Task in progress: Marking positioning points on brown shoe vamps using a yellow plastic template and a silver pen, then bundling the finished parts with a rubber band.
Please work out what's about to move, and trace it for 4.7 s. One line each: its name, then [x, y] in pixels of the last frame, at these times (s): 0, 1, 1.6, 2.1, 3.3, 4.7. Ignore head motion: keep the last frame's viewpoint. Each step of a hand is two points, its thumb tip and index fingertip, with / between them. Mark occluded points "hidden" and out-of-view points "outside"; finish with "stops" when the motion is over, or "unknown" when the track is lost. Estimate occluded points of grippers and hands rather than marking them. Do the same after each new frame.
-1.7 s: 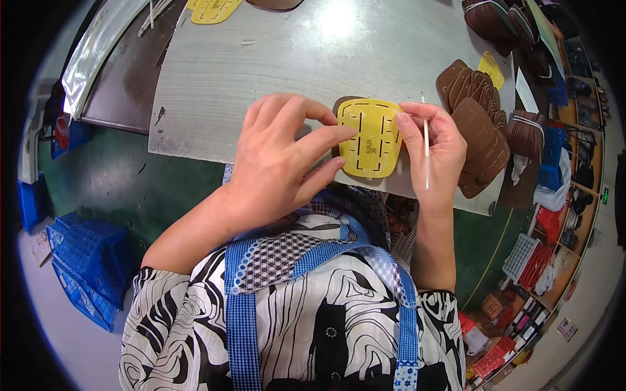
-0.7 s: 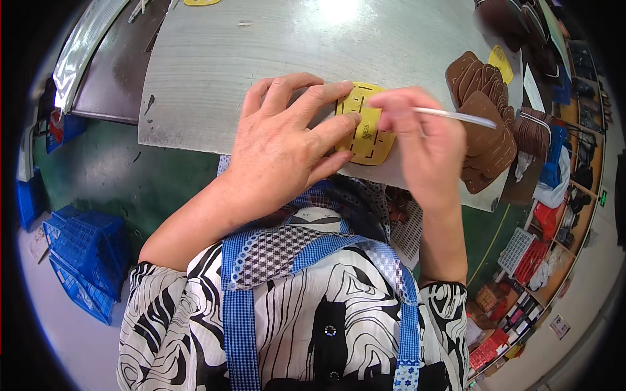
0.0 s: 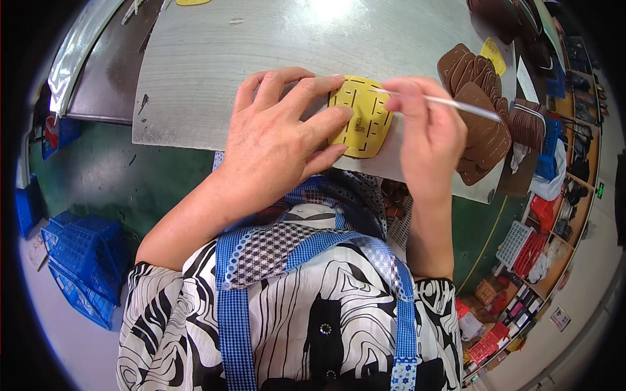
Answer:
silver marking pen: [437, 102] [403, 134] [403, 165] [433, 140] [421, 167] [412, 130]
left hand: [331, 145]/[340, 115] [331, 142]/[329, 105] [334, 145]/[332, 103] [328, 142]/[357, 110] [322, 141]/[355, 109] [326, 152]/[347, 114]
right hand: [401, 85]/[390, 94] [363, 114]/[364, 117] [363, 149]/[361, 155] [390, 120]/[386, 127] [386, 145]/[383, 150] [386, 98]/[394, 97]

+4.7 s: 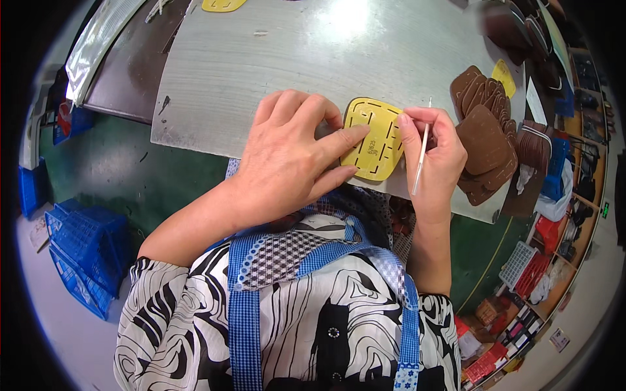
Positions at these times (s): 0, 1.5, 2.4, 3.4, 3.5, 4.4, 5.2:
yellow plastic slotted template: [372, 139] [371, 136] [373, 133] [372, 135] [371, 134] [451, 123] [377, 132]
silver marking pen: [423, 149] [418, 106] [399, 182] [415, 198] [430, 188] [486, 161] [434, 141]
brown shoe vamp: [364, 135] hidden hidden hidden hidden [445, 133] [473, 135]
brown shoe vamp: hidden hidden hidden hidden hidden outside [367, 124]
left hand: [339, 166]/[362, 130] [341, 160]/[355, 132] [342, 159]/[344, 123] [334, 159]/[364, 129] [333, 159]/[363, 129] [323, 62]/outside [338, 153]/[363, 123]
right hand: [400, 115]/[407, 115] [389, 92]/[377, 100] [366, 157]/[366, 159] [380, 175]/[380, 178] [396, 172]/[387, 177] [471, 126]/[480, 127] [406, 111]/[411, 111]

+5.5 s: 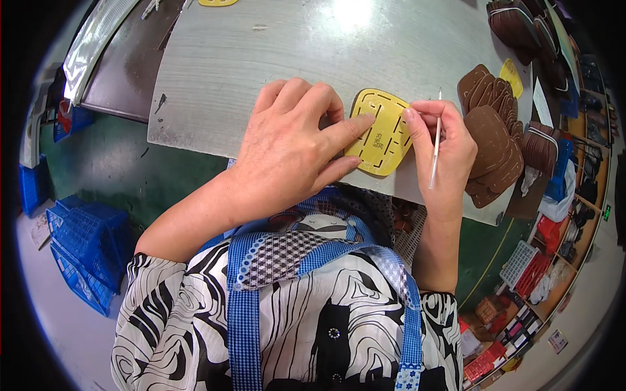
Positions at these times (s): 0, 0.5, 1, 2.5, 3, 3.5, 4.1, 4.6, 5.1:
yellow plastic slotted template: [379, 132] [377, 130] [381, 130] [382, 130] [382, 130] [380, 127] [489, 134] [384, 145] [375, 135]
silver marking pen: [436, 142] [464, 118] [458, 169] [444, 169] [426, 202] [435, 185] [515, 176] [446, 155] [432, 143]
brown shoe vamp: [372, 129] hidden hidden hidden hidden hidden [476, 138] [489, 139] [489, 139]
brown shoe vamp: hidden hidden hidden hidden hidden hidden outside [373, 109] hidden
left hand: [344, 160]/[369, 119] [346, 158]/[361, 123] [347, 157]/[360, 124] [349, 155]/[356, 115] [345, 153]/[380, 122] [344, 149]/[375, 120] [291, 37]/outside [338, 161]/[359, 135] [343, 164]/[364, 123]
right hand: [407, 110]/[416, 110] [429, 100]/[415, 96] [429, 143]/[417, 147] [397, 158]/[391, 168] [392, 176]/[388, 180] [405, 160]/[402, 166] [512, 140]/[514, 143] [416, 121]/[419, 117] [406, 110]/[412, 112]

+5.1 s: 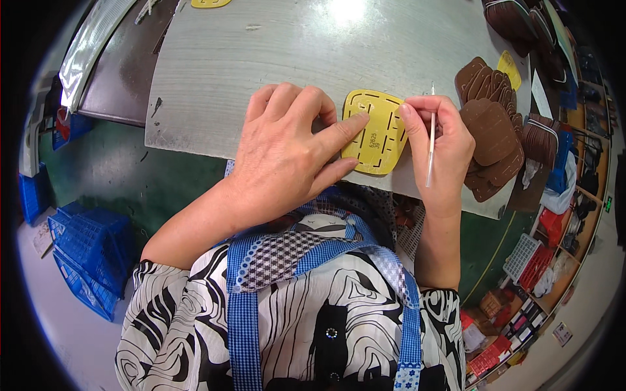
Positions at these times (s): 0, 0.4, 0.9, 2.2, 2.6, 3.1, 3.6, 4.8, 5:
silver marking pen: [431, 138] [481, 120] [438, 109] [418, 171] [449, 135] [454, 143] [451, 158] [432, 129] [431, 128]
left hand: [342, 162]/[362, 120] [339, 159]/[359, 125] [341, 157]/[363, 130] [347, 157]/[347, 113] [340, 156]/[376, 126] [338, 155]/[372, 125] [345, 144]/[379, 89] [333, 149]/[354, 112] [335, 153]/[351, 111]
right hand: [404, 106]/[410, 107] [447, 95]/[432, 88] [406, 95]/[401, 100] [377, 153]/[380, 160] [420, 114]/[409, 120] [425, 122]/[413, 125] [437, 127]/[438, 110] [398, 100]/[402, 96] [398, 99]/[403, 95]

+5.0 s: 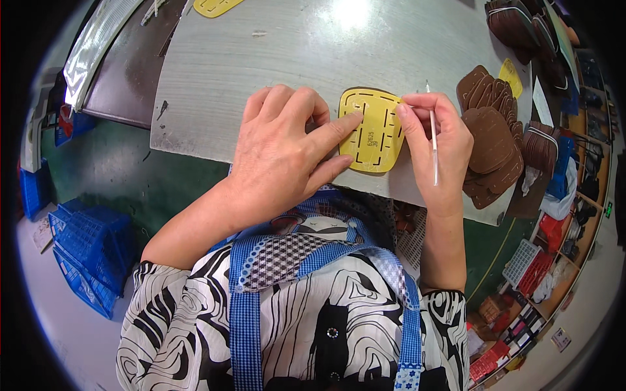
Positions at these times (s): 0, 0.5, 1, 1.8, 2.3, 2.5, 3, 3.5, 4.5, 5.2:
yellow plastic slotted template: [372, 131] [371, 128] [372, 126] [373, 126] [369, 126] [369, 125] [374, 125] [374, 125] [376, 128] [360, 97]
silver marking pen: [433, 136] [430, 134] [448, 103] [451, 126] [421, 110] [420, 108] [414, 157] [422, 147] [451, 126] [397, 149]
brown shoe vamp: [371, 127] hidden hidden hidden hidden hidden hidden hidden hidden [346, 143]
left hand: [339, 159]/[355, 119] [338, 157]/[358, 116] [340, 153]/[356, 118] [343, 150]/[356, 118] [343, 149]/[344, 115] [343, 149]/[342, 116] [344, 149]/[347, 109] [344, 150]/[347, 110] [343, 150]/[371, 123] [330, 115]/[342, 78]
right hand: [401, 107]/[406, 103] [402, 105]/[407, 103] [423, 91]/[414, 90] [423, 103]/[401, 108] [379, 98]/[382, 101] [381, 95]/[384, 100] [376, 141]/[378, 144] [385, 130]/[386, 139] [424, 108]/[414, 114] [369, 137]/[398, 115]

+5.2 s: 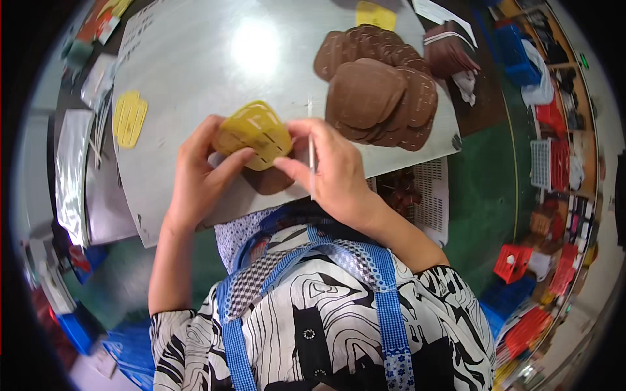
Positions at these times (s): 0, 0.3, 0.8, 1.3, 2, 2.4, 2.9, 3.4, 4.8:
yellow plastic slotted template: [253, 135] [228, 90] [224, 72] stops
silver marking pen: [312, 152] [394, 123] [415, 132] [406, 136] [426, 138] [424, 103] [396, 83] [396, 51] [416, 72]
brown shoe vamp: [268, 174] [348, 118] [379, 127] [368, 141] hidden hidden hidden hidden hidden
stack of brown shoe vamps: [381, 106] [381, 106] [400, 103] [391, 118] [373, 141] [301, 53] [358, 45] [360, 40] [375, 86]
fanned pile of brown shoe vamps: [367, 48] [367, 48] [367, 48] [367, 48] [367, 48] [364, 69] [367, 56] [364, 55] [381, 73]
left hand: [249, 159]/[240, 127] [214, 112]/[197, 68] [357, 151]/[380, 105] [359, 151]/[330, 76] [362, 171]/[351, 114] [306, 66]/[296, 42] [362, 65]/[361, 35] [367, 57]/[362, 29] [350, 104]/[364, 77]
right hand: [285, 157]/[294, 125] [368, 109]/[381, 95] [372, 120]/[426, 95] [367, 136]/[400, 97] [372, 179]/[408, 100] [408, 98]/[420, 74] [375, 75]/[392, 53] [372, 54]/[398, 20] [373, 85]/[389, 45]

